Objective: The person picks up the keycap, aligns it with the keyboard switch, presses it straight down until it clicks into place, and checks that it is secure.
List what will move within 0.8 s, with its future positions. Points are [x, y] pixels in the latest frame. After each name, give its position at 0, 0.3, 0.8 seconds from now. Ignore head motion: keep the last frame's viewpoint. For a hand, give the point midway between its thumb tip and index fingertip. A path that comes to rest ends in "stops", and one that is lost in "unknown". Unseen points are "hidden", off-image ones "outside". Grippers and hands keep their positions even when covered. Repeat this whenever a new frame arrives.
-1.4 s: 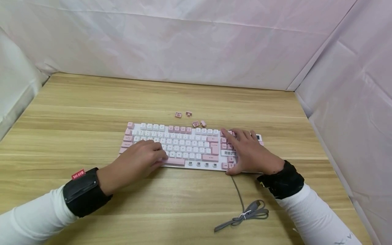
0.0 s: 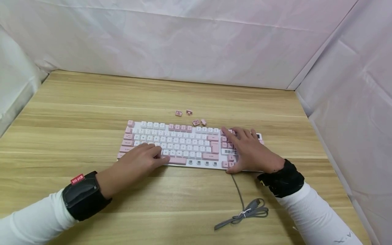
left hand: [162, 163] [165, 163] [162, 141]

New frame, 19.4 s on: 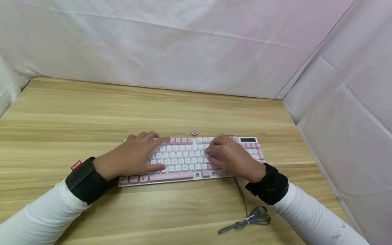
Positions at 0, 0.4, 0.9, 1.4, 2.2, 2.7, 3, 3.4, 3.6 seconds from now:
small pink keycap: [208, 155] [210, 159] [214, 172] stops
right hand: [207, 157] [211, 162] [214, 175] [214, 176] [214, 177] [213, 177] [212, 177] [213, 177] [210, 169]

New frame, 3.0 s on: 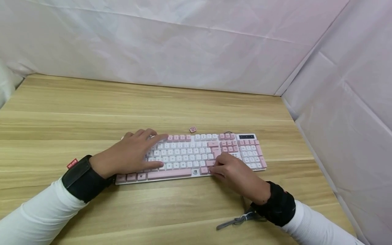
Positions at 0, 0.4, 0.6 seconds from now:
right hand: [210, 175] [211, 175] [209, 167]

